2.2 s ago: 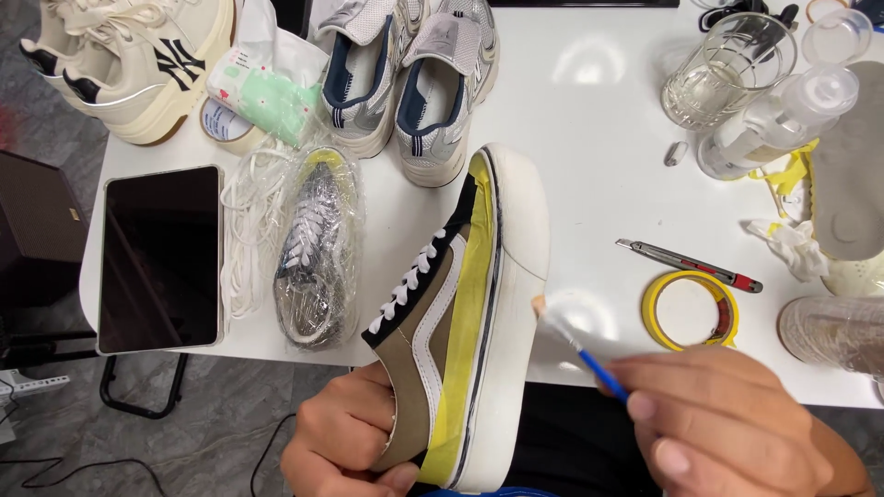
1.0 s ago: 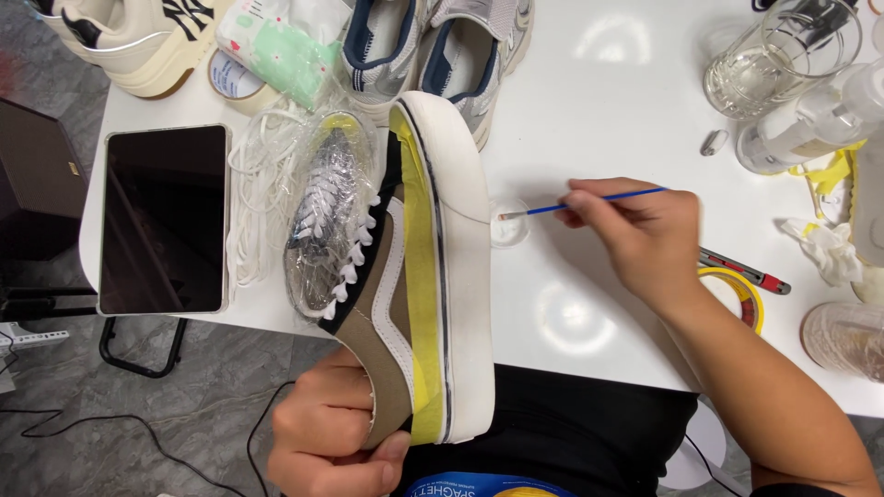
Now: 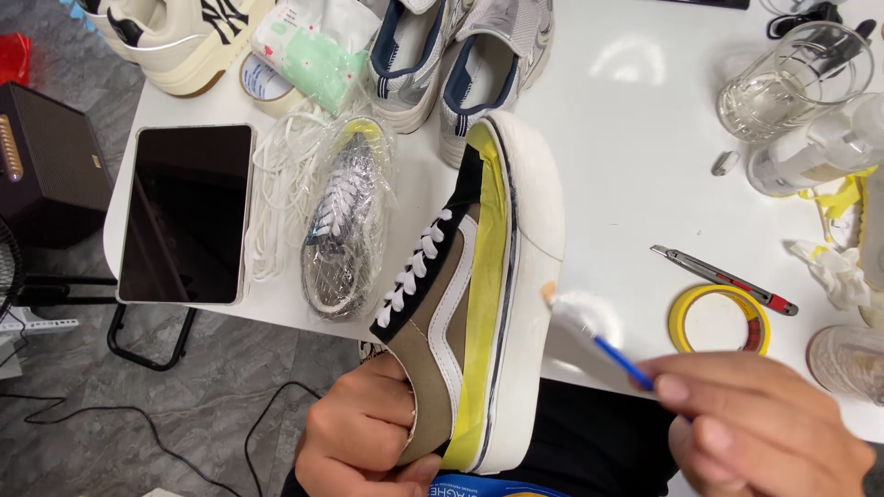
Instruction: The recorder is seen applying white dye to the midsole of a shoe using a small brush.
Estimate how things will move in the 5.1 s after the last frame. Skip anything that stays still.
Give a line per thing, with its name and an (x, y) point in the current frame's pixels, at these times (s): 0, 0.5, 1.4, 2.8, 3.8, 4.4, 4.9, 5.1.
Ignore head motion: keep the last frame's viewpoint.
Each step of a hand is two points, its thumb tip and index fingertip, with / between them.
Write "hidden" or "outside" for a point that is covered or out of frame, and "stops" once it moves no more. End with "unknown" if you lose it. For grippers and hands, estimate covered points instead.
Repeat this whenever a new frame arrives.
olive and black sneaker with yellow masking tape: (478, 297) (481, 303) (489, 308) (501, 312) (492, 308) (491, 300) (489, 295) (497, 299)
small blue paintbrush: (649, 384) (653, 401) (678, 372) (661, 365) (666, 392) (647, 446) (641, 483) (686, 392)
left hand: (438, 446)/(414, 482) (436, 455)/(398, 478) (445, 454)/(415, 483) (459, 457)/(415, 476) (450, 452)/(421, 475) (453, 450)/(427, 482) (451, 444)/(425, 476) (458, 447)/(436, 480)
right hand: (703, 401)/(731, 403) (705, 425)/(733, 429) (737, 409)/(768, 399) (702, 396)/(733, 383) (735, 405)/(745, 395) (695, 475)/(702, 451) outside/(685, 469) (709, 441)/(751, 436)

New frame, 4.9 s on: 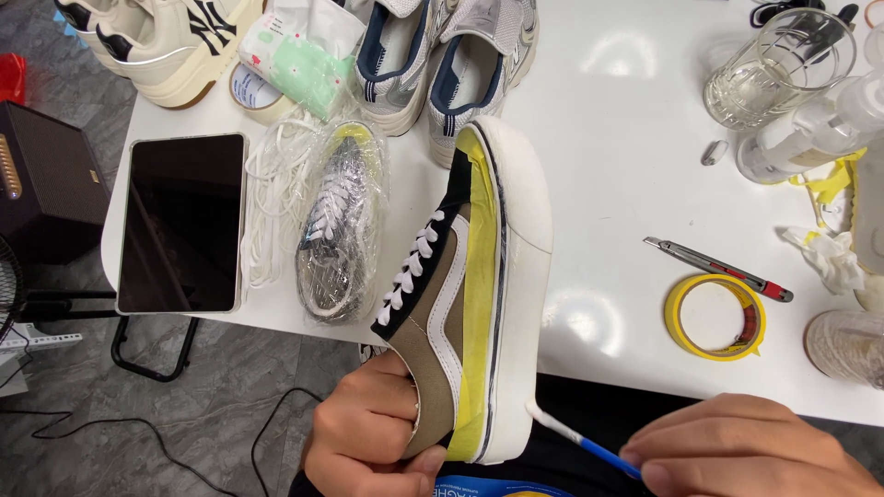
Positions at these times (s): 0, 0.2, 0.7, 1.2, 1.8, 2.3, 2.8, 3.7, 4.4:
olive and black sneaker with yellow masking tape: (474, 293) (481, 296) (490, 300) (498, 297) (486, 278) (463, 266) (454, 263) (451, 265) (467, 274)
small blue paintbrush: (630, 469) (668, 376) (674, 395) (674, 423) (648, 496) (639, 492) outside (633, 493) (679, 382)
left hand: (442, 442)/(417, 474) (450, 444)/(429, 477) (458, 455)/(429, 482) (461, 458)/(409, 469) (462, 443)/(441, 475) (455, 413)/(441, 453) (456, 399)/(446, 436) (442, 406)/(430, 442) (450, 419)/(424, 464)
right hand: (681, 485)/(670, 452) (693, 424)/(729, 414) (682, 444)/(700, 426) (683, 478)/(693, 461) outside/(662, 485) outside/(648, 483) (692, 495)/(676, 492) outside/(660, 473) (741, 388)/(699, 365)

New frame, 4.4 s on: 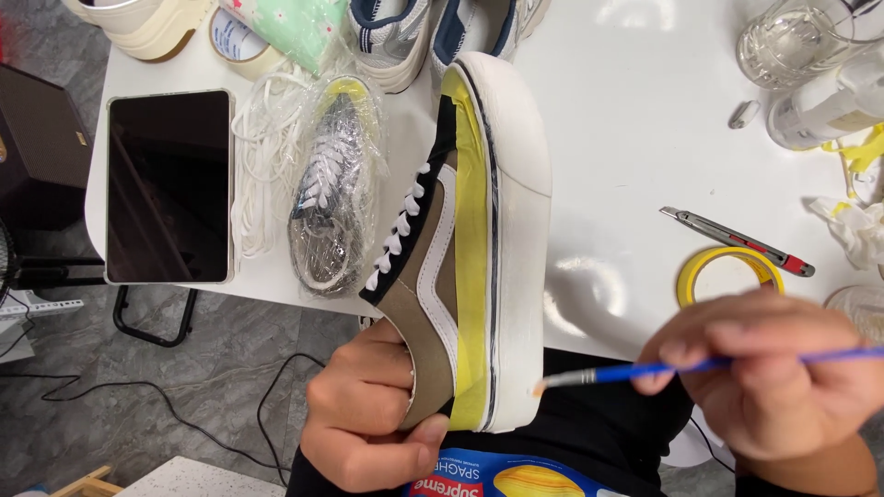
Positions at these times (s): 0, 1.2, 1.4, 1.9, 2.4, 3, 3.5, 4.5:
olive and black sneaker with yellow masking tape: (467, 248) (483, 278) (484, 284) (487, 285) (492, 295) (497, 292) (500, 281) (514, 280)
small blue paintbrush: (698, 366) (737, 276) (759, 229) (774, 257) (802, 158) (793, 260) (730, 364) (656, 416)
left hand: (449, 403)/(420, 452) (443, 441)/(393, 462) (443, 439)/(375, 451) (440, 437)/(391, 454) (450, 446)/(393, 459) (456, 442)/(424, 468) (465, 436)/(440, 468) (476, 444)/(449, 471)
right hand: (768, 374)/(721, 348) (801, 264)/(743, 246) (872, 209)/(804, 210) outside/(847, 238) outside/(812, 153) outside/(877, 262) outside (757, 464)/(769, 427)

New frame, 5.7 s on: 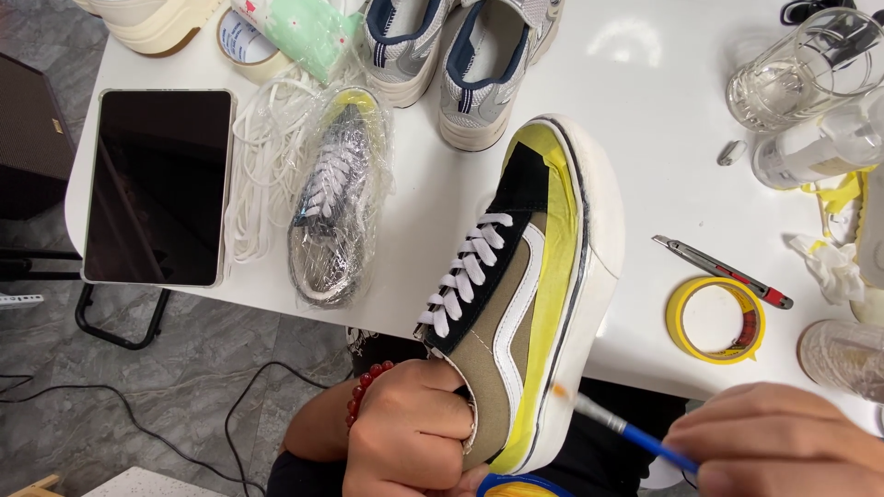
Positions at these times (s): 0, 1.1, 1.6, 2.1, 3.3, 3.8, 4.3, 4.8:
olive and black sneaker with yellow masking tape: (536, 297) (537, 286) (532, 282) (530, 286) (506, 269) (502, 270) (502, 267) (497, 256)
small blue paintbrush: (668, 454) (634, 489) (637, 491) (635, 475) (596, 485) (641, 452) (667, 448) (620, 479)
left hand: (492, 458)/(420, 467) (494, 452)/(466, 476) (494, 437)/(467, 469) (491, 443)/(463, 473) (492, 394)/(471, 437) (486, 393)/(470, 439) (488, 390)/(475, 438) (491, 381)/(481, 412)
right hand: (690, 475)/(700, 455) outside/(684, 476) outside/(671, 486) outside/(686, 473) (685, 465)/(678, 463) (663, 472)/(677, 453) (730, 465)/(751, 450) (693, 466)/(673, 465)

